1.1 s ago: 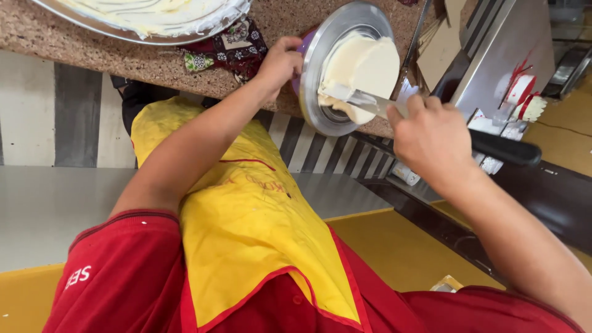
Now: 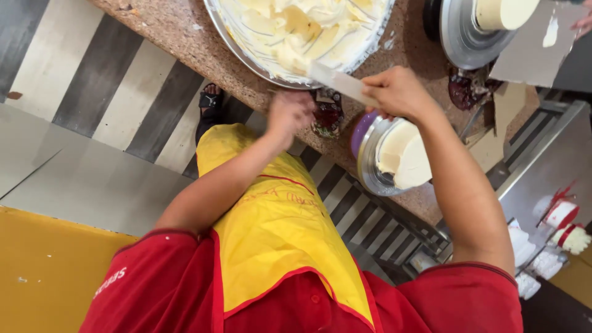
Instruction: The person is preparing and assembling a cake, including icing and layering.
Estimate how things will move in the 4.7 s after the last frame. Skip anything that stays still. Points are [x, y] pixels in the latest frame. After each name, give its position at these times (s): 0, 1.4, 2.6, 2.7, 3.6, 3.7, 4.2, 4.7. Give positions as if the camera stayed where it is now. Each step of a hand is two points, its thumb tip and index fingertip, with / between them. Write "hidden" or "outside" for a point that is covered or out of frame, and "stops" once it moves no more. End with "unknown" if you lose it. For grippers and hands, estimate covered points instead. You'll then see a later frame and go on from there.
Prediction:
icing spatula with black handle: [370, 94] [477, 162] [375, 80] [372, 90] [480, 159] [487, 166] [484, 137] [461, 157]
metal cake turntable with purple base: [390, 153] [396, 128] [388, 150] [388, 150] [396, 122] [395, 123] [391, 113] [391, 112]
small round cream-frosted cake: [407, 155] [416, 136] [404, 154] [404, 154] [422, 131] [420, 131] [413, 122] [411, 120]
left hand: [303, 111]/[300, 92] [354, 154]/[360, 144] [319, 144]/[324, 137] [330, 161]/[336, 149] [351, 127]/[361, 121] [351, 127]/[360, 121] [351, 151]/[357, 135] [352, 116]/[353, 105]
right hand: [369, 91]/[361, 84] [459, 162]/[451, 151] [364, 72]/[357, 71] [365, 81]/[357, 78] [462, 162]/[452, 153] [471, 170]/[455, 156] [459, 136]/[456, 126] [441, 152]/[445, 149]

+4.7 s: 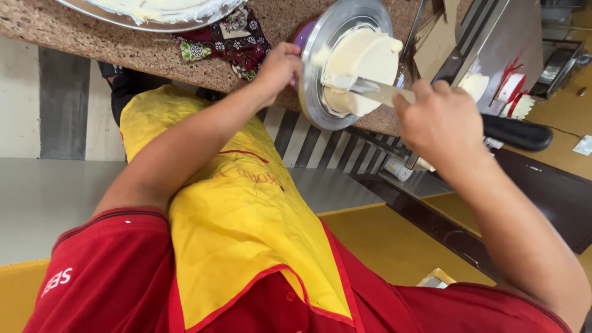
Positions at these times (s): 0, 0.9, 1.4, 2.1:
icing spatula with black handle: [426, 106] [423, 103] [418, 109] [242, 31]
metal cake turntable with purple base: [340, 63] [342, 62] [339, 61] [357, 49]
small round cream-frosted cake: [363, 71] [363, 67] [362, 65] [375, 56]
left hand: [301, 72]/[300, 58] [298, 87]/[305, 64] [289, 73]/[294, 51] [171, 49]/[160, 17]
right hand: [403, 105]/[407, 99] [405, 108]/[398, 94] [402, 114]/[396, 101] [250, 68]/[245, 39]

